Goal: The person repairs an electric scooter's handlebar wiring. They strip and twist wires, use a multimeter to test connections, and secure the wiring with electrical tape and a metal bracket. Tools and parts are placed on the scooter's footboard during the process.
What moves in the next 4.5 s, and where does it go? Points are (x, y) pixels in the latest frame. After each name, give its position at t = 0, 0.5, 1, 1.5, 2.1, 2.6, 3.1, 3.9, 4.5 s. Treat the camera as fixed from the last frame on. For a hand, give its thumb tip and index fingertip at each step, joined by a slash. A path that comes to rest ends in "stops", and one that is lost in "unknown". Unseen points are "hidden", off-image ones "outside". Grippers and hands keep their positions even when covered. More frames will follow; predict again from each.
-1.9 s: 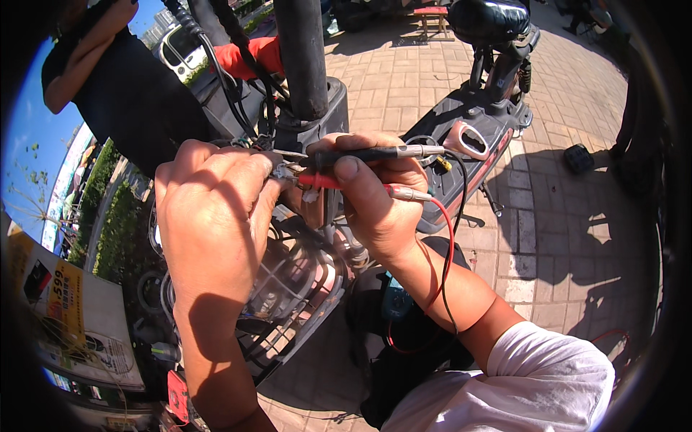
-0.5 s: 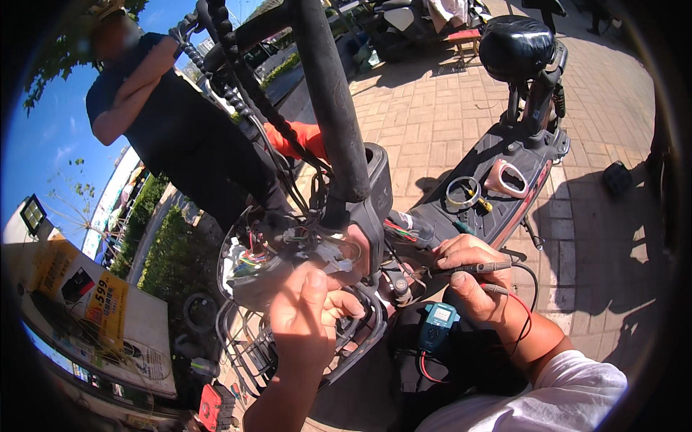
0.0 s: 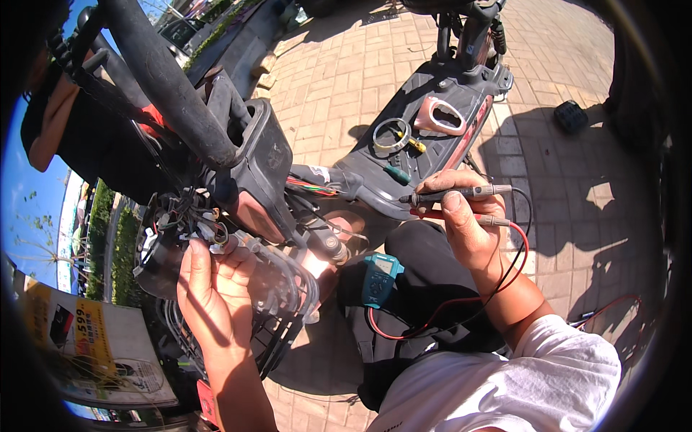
red test probe: (465, 217) (339, 162) (242, 192) (242, 187) (232, 185) (241, 202) (245, 206) (229, 196) (332, 188)
black test probe: (456, 193) (298, 143) (233, 165) (232, 161) (232, 169) (236, 188) (241, 186) (227, 178) (300, 224)
wire harness with white connectors: (213, 233) (207, 244) (223, 232) (222, 235) (225, 241) (226, 247) (227, 242) (225, 243) (215, 248)
left hand: (186, 244)/(206, 235) (196, 253)/(199, 238) (209, 246)/(214, 227) (208, 247)/(216, 228) (205, 251)/(212, 235) (202, 252)/(210, 236) (203, 249)/(212, 232) (199, 252)/(209, 234) (200, 267)/(182, 248)
right hand: (445, 198)/(427, 184) (266, 172)/(259, 164) (205, 215)/(203, 200) (207, 214)/(203, 200) (208, 224)/(207, 208) (210, 232)/(216, 222) (212, 227)/(211, 217) (194, 232)/(197, 205) (331, 193)/(314, 173)

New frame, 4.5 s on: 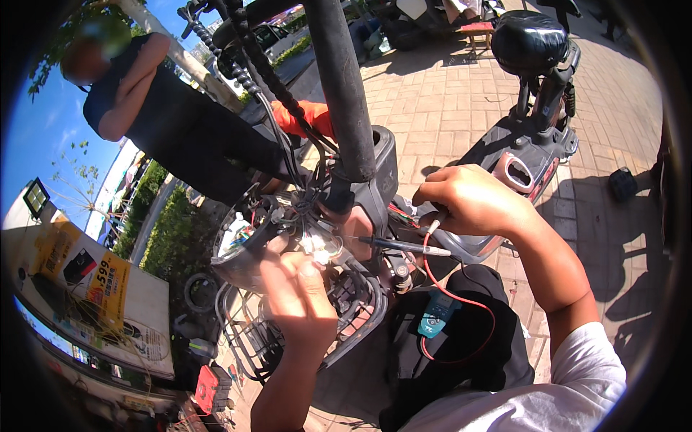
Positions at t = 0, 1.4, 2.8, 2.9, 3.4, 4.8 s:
teal digital multimeter: (437, 313) (473, 318) (506, 228) (496, 219) (492, 198) (521, 168)
red test probe: (436, 220) (549, 304) (608, 230) (591, 205) hidden (598, 63)
black test probe: (398, 245) (491, 305) hidden hidden hidden hidden
wire harness with white connectors: (316, 248) (301, 239) hidden hidden hidden hidden
left hand: (304, 263)/(286, 240) (483, 317)/(464, 290) (502, 212)/(487, 201) (495, 202)/(480, 195) (488, 186)/(473, 183) (520, 153)/(501, 145)
right hand: (433, 224)/(424, 204) (527, 324)/(521, 303) (612, 240)/(615, 234) (599, 224)/(599, 220) unknown

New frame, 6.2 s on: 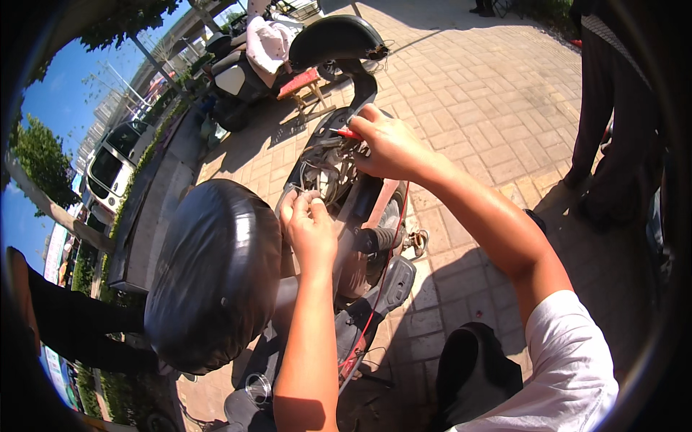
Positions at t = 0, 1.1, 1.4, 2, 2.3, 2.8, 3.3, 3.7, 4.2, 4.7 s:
red test probe: (349, 134) (319, 144) (331, 139) (387, 161) (364, 166) (348, 170) (334, 158) (333, 165) hidden hidden
left hand: (314, 199)/(309, 194) (323, 183)/(301, 184) (317, 187)/(311, 183) (338, 193)/(323, 193) (337, 193)/(325, 193) (330, 192)/(320, 194) (333, 195)/(324, 193) (337, 190)/(323, 187) (382, 428)/(372, 416) outside
right hand: (355, 156)/(357, 137) (316, 174)/(304, 166) (320, 150)/(330, 148) (371, 166)/(358, 155) (345, 177)/(341, 176) (333, 188)/(333, 183) (329, 192)/(335, 187) (331, 186)/(331, 176) (390, 382)/(390, 366) (407, 403)/(408, 398)

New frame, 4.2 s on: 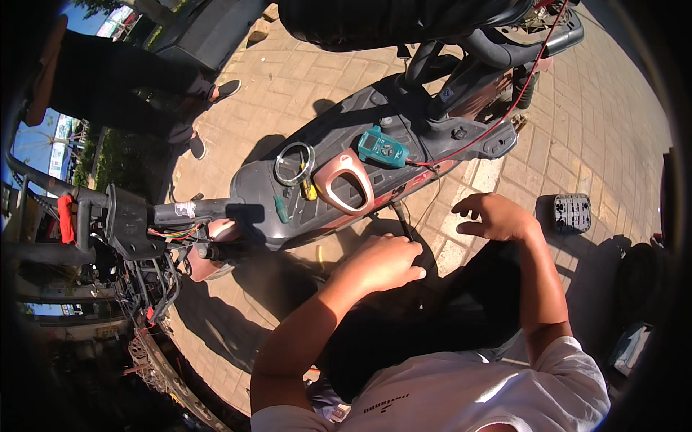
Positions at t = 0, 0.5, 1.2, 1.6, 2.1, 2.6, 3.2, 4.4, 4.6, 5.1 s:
black test probe: hidden (390, 246) (425, 267) (493, 125) (505, 112) (386, 154) (122, 277) (121, 276) (116, 278) (130, 287)
wire harness with white connectors: hidden hidden hidden hidden hidden (71, 337) (71, 337) (78, 295) (76, 299) (82, 294)
left hand: (429, 269)/(422, 249) (372, 348)/(372, 331) (337, 335)/(341, 316) (338, 320)/(341, 301) (329, 324)/(331, 304) (265, 300)/(267, 274) (112, 293)/(113, 283) (113, 261)/(113, 247) (106, 270)/(104, 253) (101, 257)/(110, 251)
right hand: (461, 221)/(463, 206) (404, 271)/(406, 267) (426, 266)/(432, 264) (494, 141)/(495, 141) (486, 100)/(524, 100) unknown

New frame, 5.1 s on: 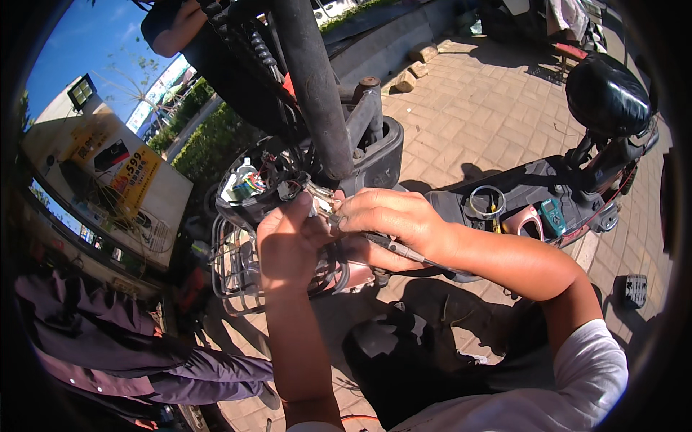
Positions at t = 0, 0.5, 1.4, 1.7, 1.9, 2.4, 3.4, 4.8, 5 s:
black test probe: (387, 244) (397, 259) (398, 256) (422, 260) hidden hidden (518, 148) hidden hidden
wire harness with white connectors: (321, 206) (352, 197) (346, 198) (373, 185) (348, 202) (338, 201) (311, 203) stops
multicolored wire bundle: (417, 216) (417, 216) (417, 216) (417, 216) (417, 216) (417, 216) (417, 216) (394, 208) (392, 210)
left hand: (298, 194)/(312, 194) (313, 190)/(335, 186) (313, 193)/(336, 188) (318, 188)/(341, 186) (298, 192)/(319, 192) (298, 189)/(319, 187) (311, 252)/(327, 247) (390, 213)/(392, 213) (384, 216)/(387, 213)
right hand: (359, 241)/(347, 225) (367, 246)/(363, 226) (361, 244)/(362, 224) (366, 238)/(370, 220) (348, 240)/(349, 229) (352, 243)/(352, 229) (523, 146)/(517, 139) (533, 204)/(522, 185) (514, 191)/(509, 174)

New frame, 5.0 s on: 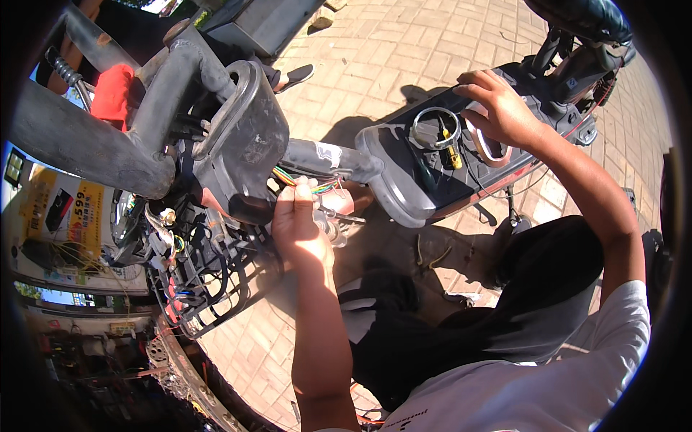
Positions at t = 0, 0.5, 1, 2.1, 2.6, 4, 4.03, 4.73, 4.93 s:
wire harness with white connectors: (162, 229) (162, 229) (162, 229) (162, 229) (162, 229) (162, 229) (162, 229) (68, 200) (67, 198)
multicolored wire bundle: (297, 181) (293, 175) (295, 175) (298, 169) (302, 162) (290, 173) (288, 172) (300, 166) (300, 165)
left hand: (299, 186)/(303, 180) (309, 186)/(319, 179) (304, 181)/(314, 178) (318, 182)/(329, 180) (330, 178)/(332, 169) (248, 242)/(224, 236) (227, 239)/(197, 235) (61, 186)/(83, 182) (59, 187)/(75, 185)
right hand: (469, 112)/(457, 91) (307, 183)/(316, 180) (310, 175)/(318, 169) (310, 161)/(327, 177) (299, 158)/(319, 172) (296, 170)/(318, 184) (297, 170)/(319, 184) (305, 162)/(324, 177) (308, 162)/(331, 177)

